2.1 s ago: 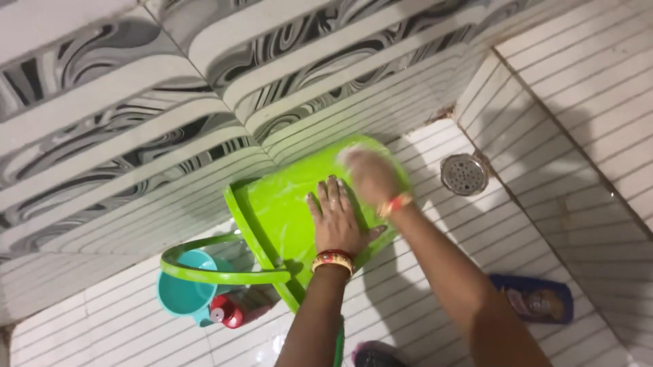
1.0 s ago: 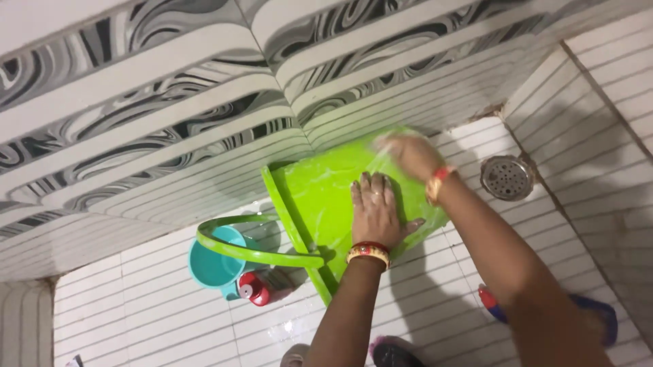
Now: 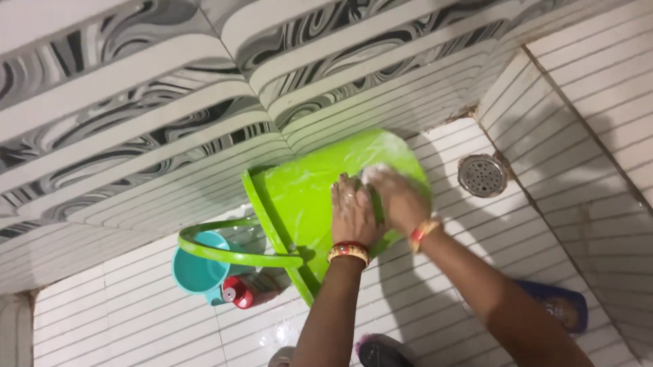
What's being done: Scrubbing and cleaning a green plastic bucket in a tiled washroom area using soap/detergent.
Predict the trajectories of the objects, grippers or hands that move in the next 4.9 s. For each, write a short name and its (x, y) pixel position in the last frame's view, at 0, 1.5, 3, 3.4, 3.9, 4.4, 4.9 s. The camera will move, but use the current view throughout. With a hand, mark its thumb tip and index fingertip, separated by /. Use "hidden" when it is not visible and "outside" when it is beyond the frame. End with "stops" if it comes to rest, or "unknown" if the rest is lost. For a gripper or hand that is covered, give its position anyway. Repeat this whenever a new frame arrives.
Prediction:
green plastic bucket: (333, 202) (329, 202) (362, 199) (354, 202) (351, 200) (345, 189) (360, 211)
soapy scrub pad: (374, 174) (382, 139) (357, 204) (359, 192) (358, 185) (323, 191) (368, 202)
left hand: (390, 210)/(360, 180) (375, 218)/(347, 179) (274, 178)/(278, 178) (232, 220)/(196, 180) (310, 299)/(319, 266) (306, 222)/(301, 218) (318, 233)/(305, 223)
right hand: (386, 193)/(371, 177) (384, 151)/(383, 134) (363, 226)/(347, 214) (368, 210)/(355, 191) (365, 199)/(358, 186) (334, 206)/(330, 199) (366, 212)/(364, 209)

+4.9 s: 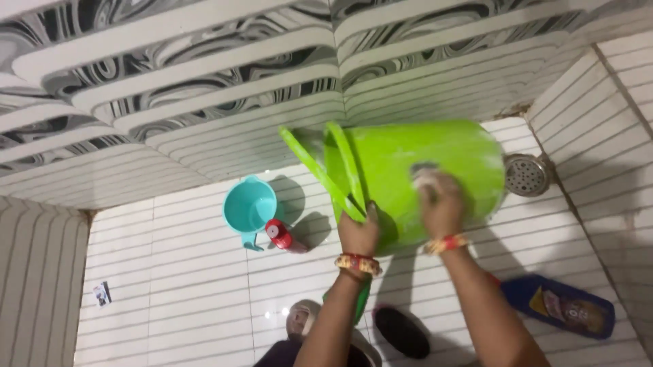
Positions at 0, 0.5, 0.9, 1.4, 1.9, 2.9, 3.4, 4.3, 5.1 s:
green plastic bucket: (412, 183) (424, 178) (429, 193) (429, 186) (433, 193) (436, 202) (437, 203) (431, 190) (428, 194)
soapy scrub pad: (423, 174) (386, 191) (432, 157) (386, 176) (390, 186) (398, 183) (441, 169) (387, 184) (445, 175)
left hand: (368, 196)/(356, 186) (358, 166)/(351, 155) (371, 199)/(353, 173) (375, 205)/(357, 180) (375, 220)/(362, 192) (385, 202)/(361, 172) (367, 201)/(358, 183) (374, 208)/(366, 207) (374, 222)/(366, 217)
right hand: (419, 183)/(418, 181) (385, 209)/(379, 199) (432, 169)/(429, 154) (400, 188)/(384, 178) (390, 203)/(382, 193) (397, 203)/(391, 184) (433, 179)/(435, 166) (399, 196)/(387, 183) (447, 188)/(438, 174)

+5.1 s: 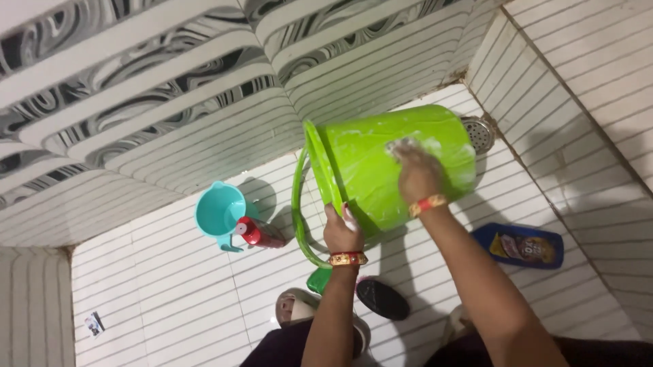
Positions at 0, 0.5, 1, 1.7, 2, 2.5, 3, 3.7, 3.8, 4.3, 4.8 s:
green plastic bucket: (390, 170) (383, 160) (382, 157) (375, 148) (374, 148) (376, 143) (376, 147) stops
soapy scrub pad: (401, 149) (377, 167) (407, 135) (402, 133) (406, 121) (373, 137) (355, 159) (400, 127) (388, 135) (395, 137) (399, 128)
left hand: (344, 207)/(336, 203) (326, 169)/(308, 155) (340, 176)/(315, 165) (359, 170)/(319, 163) (360, 172)/(318, 164) (351, 180)/(322, 165) (350, 180)/(325, 164) (354, 183)/(323, 167) (353, 182)/(323, 166) (362, 177)/(325, 166) (361, 175)/(326, 163)
right hand: (405, 161)/(395, 149) (382, 180)/(372, 167) (401, 140)/(398, 135) (398, 137)/(401, 135) (402, 125)/(396, 119) (386, 147)/(374, 140) (361, 173)/(351, 171) (409, 141)/(393, 129) (397, 147)/(381, 139) (399, 152)/(390, 142) (407, 144)/(394, 132)

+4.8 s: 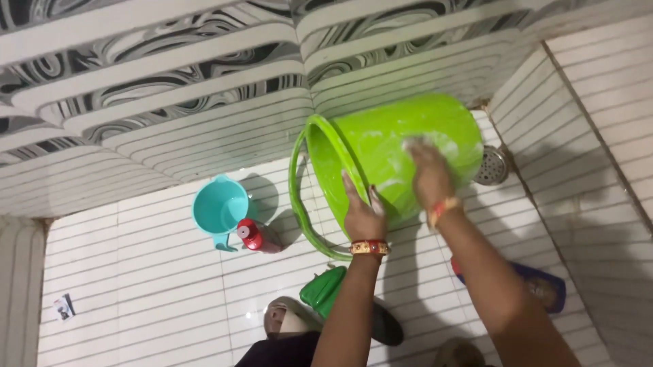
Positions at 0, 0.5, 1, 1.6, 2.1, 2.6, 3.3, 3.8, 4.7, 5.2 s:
green plastic bucket: (391, 163) (402, 176) (412, 183) (402, 182) (395, 171) (398, 170) (399, 168) (398, 166) (399, 165) (415, 179)
soapy scrub pad: (415, 146) (362, 168) (367, 184) (435, 158) (376, 157) (393, 154) (377, 181) (385, 167) (390, 171) (373, 182)
left hand: (373, 188)/(339, 171) (364, 233)/(344, 207) (343, 162)/(328, 142) (348, 160)/(329, 141) (364, 178)/(335, 162) (376, 196)/(345, 176) (380, 192)/(348, 179) (377, 202)/(347, 181) (365, 183)/(350, 174) (347, 184)/(342, 169)
right hand: (422, 164)/(410, 149) (368, 202)/(357, 188) (361, 221)/(356, 195) (421, 168)/(419, 153) (379, 164)/(374, 158) (393, 156)/(390, 153) (377, 185)/(371, 177) (388, 181)/(379, 180) (388, 189)/(380, 179) (365, 208)/(355, 196)

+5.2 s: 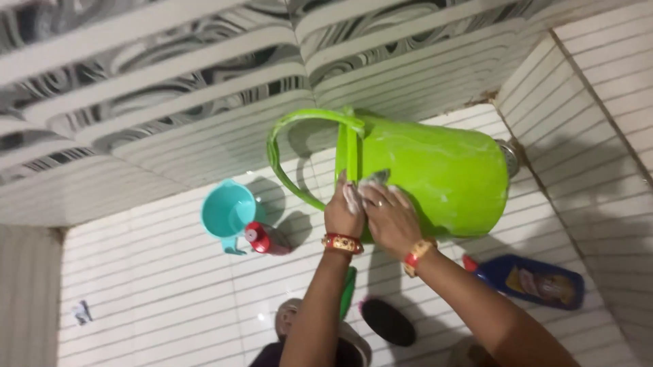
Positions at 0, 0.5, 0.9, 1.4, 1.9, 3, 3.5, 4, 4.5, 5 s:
soapy scrub pad: (375, 182) (391, 144) (377, 174) (379, 149) (391, 107) (362, 131) (365, 122) (373, 130) (344, 154) (350, 129)
left hand: (350, 185)/(344, 170) (351, 184)/(341, 173) (350, 185)/(341, 172) (356, 186)/(342, 173) (370, 192)/(351, 182) (378, 204)/(351, 195) (366, 202)/(346, 203) (365, 231)/(342, 206) (361, 227)/(351, 222) (370, 244)/(361, 239)
right hand: (368, 209)/(358, 197) (384, 169)/(384, 153) (376, 195)/(372, 183) (384, 167)/(375, 149) (398, 110)/(390, 108) (363, 139)/(360, 131) (376, 116)/(374, 109) (379, 128)/(372, 122) (347, 159)/(346, 159) (348, 129)/(355, 135)

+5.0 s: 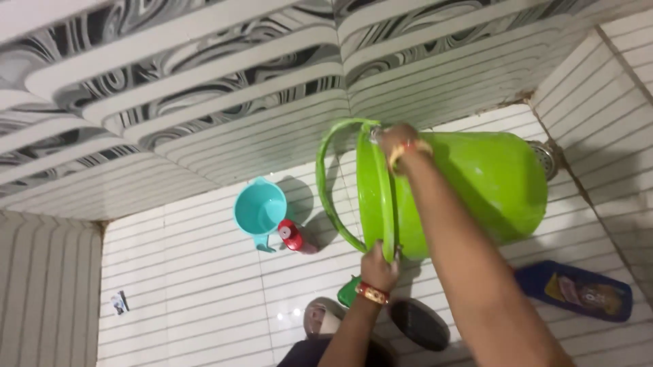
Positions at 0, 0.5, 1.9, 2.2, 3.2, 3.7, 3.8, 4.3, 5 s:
green plastic bucket: (447, 192) (446, 186) (448, 182) (453, 188) (453, 211) (450, 202) (445, 202) (432, 200) (441, 190)
soapy scrub pad: (377, 135) (393, 210) (402, 125) (391, 225) (395, 152) (424, 175) (422, 183) (447, 175) (417, 187)
left hand: (397, 251)/(388, 246) (400, 247)/(392, 229) (395, 259)/(384, 249) (395, 233)/(390, 223) (393, 271)/(375, 248) (403, 157)/(378, 137) (386, 155)/(371, 140) (368, 176)/(358, 174) (379, 173)/(365, 164)
right hand: (376, 134)/(382, 141) (394, 211)/(389, 207) (400, 120)/(402, 133) (388, 228)/(393, 219) (408, 151)/(408, 152) (407, 196)/(405, 172) (422, 205)/(415, 184) (452, 188)/(443, 174) (419, 205)/(414, 182)

